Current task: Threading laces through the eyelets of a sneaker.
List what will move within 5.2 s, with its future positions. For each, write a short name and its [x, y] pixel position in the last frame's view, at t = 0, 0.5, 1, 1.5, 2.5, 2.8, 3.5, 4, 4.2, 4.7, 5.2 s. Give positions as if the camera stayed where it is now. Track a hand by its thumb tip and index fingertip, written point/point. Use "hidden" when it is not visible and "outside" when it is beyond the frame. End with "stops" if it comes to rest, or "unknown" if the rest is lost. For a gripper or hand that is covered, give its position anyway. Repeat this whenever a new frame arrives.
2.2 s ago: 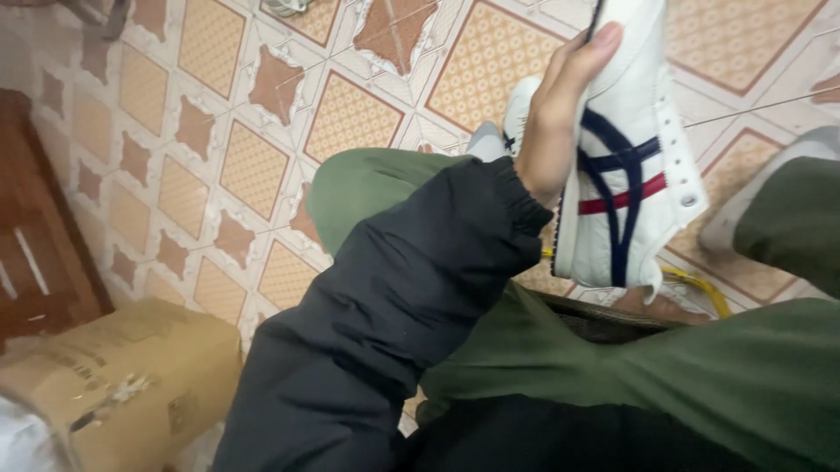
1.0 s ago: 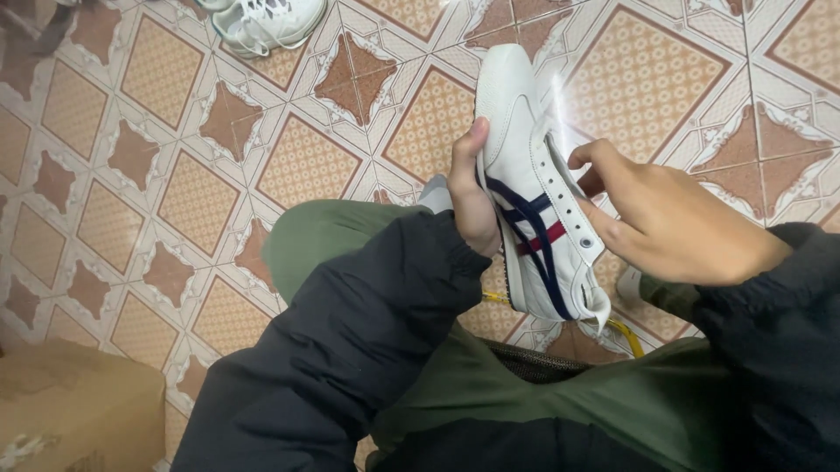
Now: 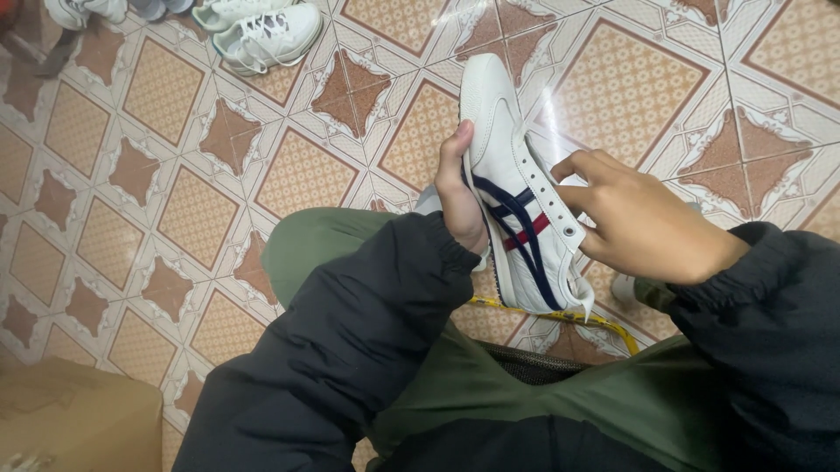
white sneaker with navy and red stripes: [517, 190] [515, 192] [522, 192] [521, 193] [517, 188] [508, 179] [513, 183] [551, 205] [552, 199] [558, 176] [573, 151]
white shoelace: hidden hidden hidden hidden hidden hidden [569, 151] [588, 177] [583, 184] [586, 171] [584, 156]
left hand: [458, 128]/[511, 129] [454, 126]/[504, 123] [465, 126]/[517, 130] [467, 127]/[517, 133] [459, 119]/[496, 108] [448, 116]/[490, 102] [462, 114]/[509, 119] [541, 151]/[577, 150] [535, 148]/[574, 163] [524, 134]/[550, 115] [558, 165]/[530, 107]
right hand: [599, 228]/[566, 204] [597, 222]/[558, 187] [591, 230]/[552, 164] [588, 224]/[558, 174] [554, 183]/[550, 162] [556, 176]/[541, 144] [605, 162]/[618, 200] [608, 168]/[629, 214] [596, 182]/[624, 223] [601, 165]/[617, 209] [602, 151]/[618, 199]

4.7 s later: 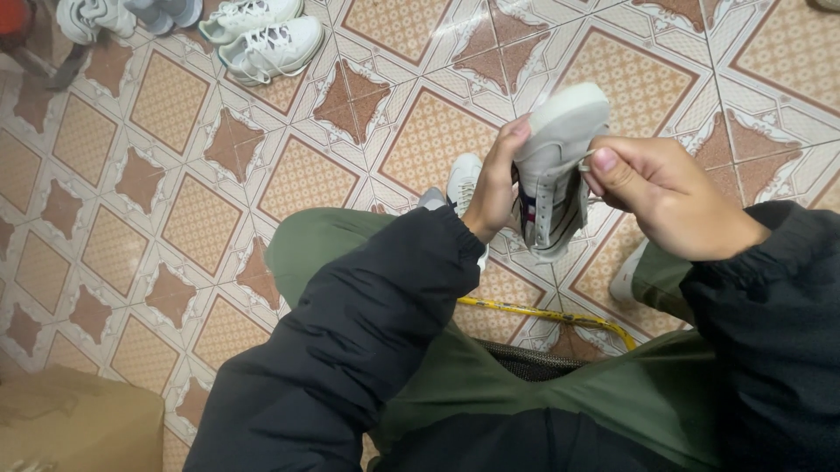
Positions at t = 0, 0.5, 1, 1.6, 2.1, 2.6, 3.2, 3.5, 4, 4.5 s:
white sneaker with navy and red stripes: [554, 173] [568, 146] [574, 141] [574, 158] [568, 161] [584, 158] [588, 166] [589, 169] [597, 171] [616, 173]
white shoelace: [581, 165] [579, 152] [569, 162] [574, 149] [580, 148] [601, 142] [612, 140] [615, 140] [629, 135] [675, 116]
left hand: [520, 133]/[544, 116] [554, 160]/[526, 105] [568, 178]/[577, 148] [555, 166]/[564, 131] [533, 180]/[538, 126] [530, 184]/[546, 134] [527, 204]/[550, 144] [537, 223]/[554, 149] [542, 224]/[559, 140] [550, 230]/[580, 131]
right hand: [595, 159]/[611, 202] [596, 146]/[612, 193] [582, 154]/[586, 196] [590, 144]/[596, 190] [598, 143]/[601, 191] [621, 141]/[618, 192] [642, 129]/[632, 183] [643, 130]/[633, 185] [653, 124]/[641, 178] [708, 101]/[682, 161]

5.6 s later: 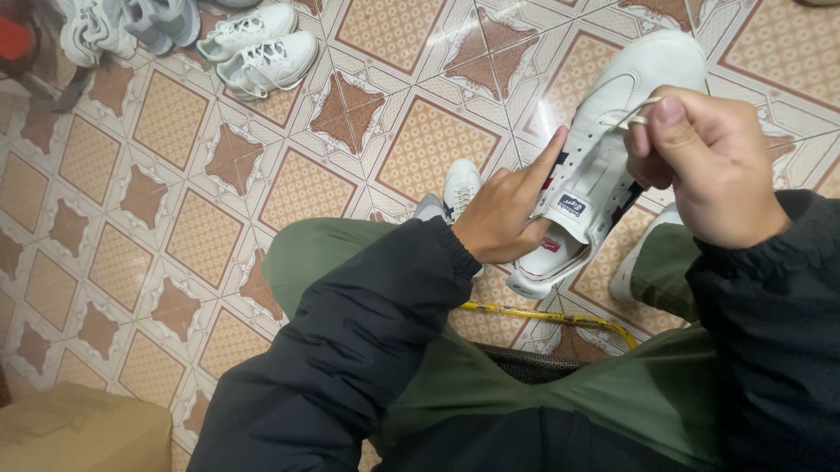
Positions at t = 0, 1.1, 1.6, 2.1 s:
white sneaker with navy and red stripes: [598, 164] [589, 238] [598, 249] [595, 252]
white shoelace: [630, 118] [646, 176] [659, 169] [701, 142]
left hand: [536, 219]/[558, 128] [535, 246]/[582, 191] [539, 252]/[590, 204] [546, 255]/[591, 210]
right hand: [656, 103]/[646, 161] [670, 78]/[660, 127] [706, 45]/[692, 96] [818, 4]/[784, 25]

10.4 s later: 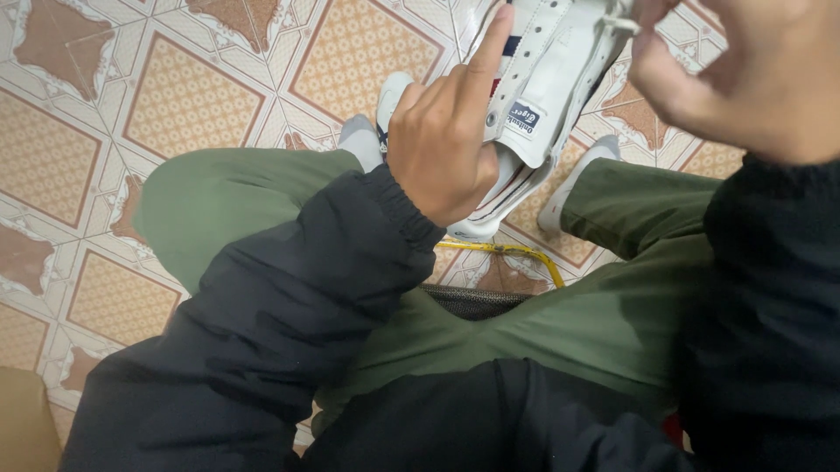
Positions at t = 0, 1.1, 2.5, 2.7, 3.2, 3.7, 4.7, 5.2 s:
white sneaker with navy and red stripes: [545, 85] [571, 59] [544, 87] [542, 87] [552, 77] [554, 77] [546, 100] [554, 104]
white shoelace: hidden [528, 75] [538, 74] [544, 68] outside [615, 1] [581, 37] [589, 52]
left hand: [465, 136]/[499, 19] [524, 112]/[517, 33] [490, 151]/[496, 33] [490, 152]/[496, 36] [514, 142]/[498, 27] [522, 151]/[504, 44] [507, 149]/[513, 51] [498, 155]/[522, 58]

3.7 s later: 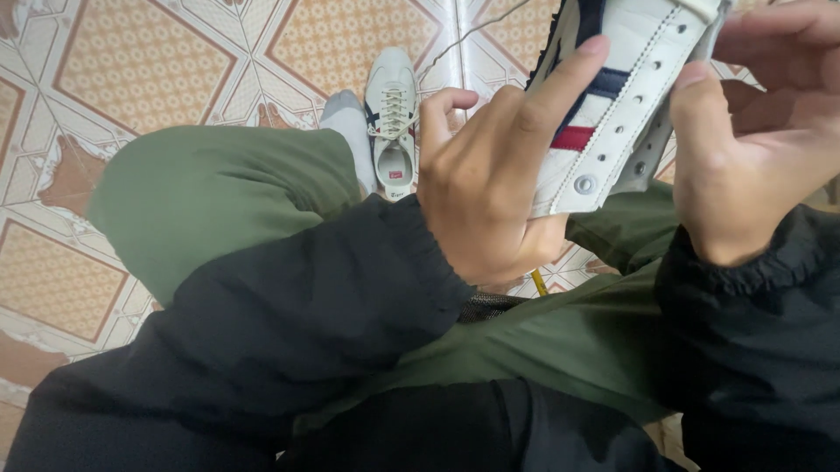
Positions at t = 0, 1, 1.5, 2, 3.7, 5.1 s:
white sneaker with navy and red stripes: [623, 98] [596, 118] [601, 121] [601, 122] [562, 149] [503, 188]
white shoelace: [700, 10] [640, 44] [644, 63] [648, 69] [660, 137] hidden
left hand: [558, 171]/[581, 55] [536, 164]/[576, 58] [523, 168]/[580, 66] [511, 169]/[578, 58] [494, 159]/[556, 82] [473, 177]/[500, 165]
right hand: [701, 75]/[752, 25] [652, 87]/[658, 70] [650, 85]/[669, 72] [674, 85]/[673, 73] [704, 101]/[697, 100] unknown

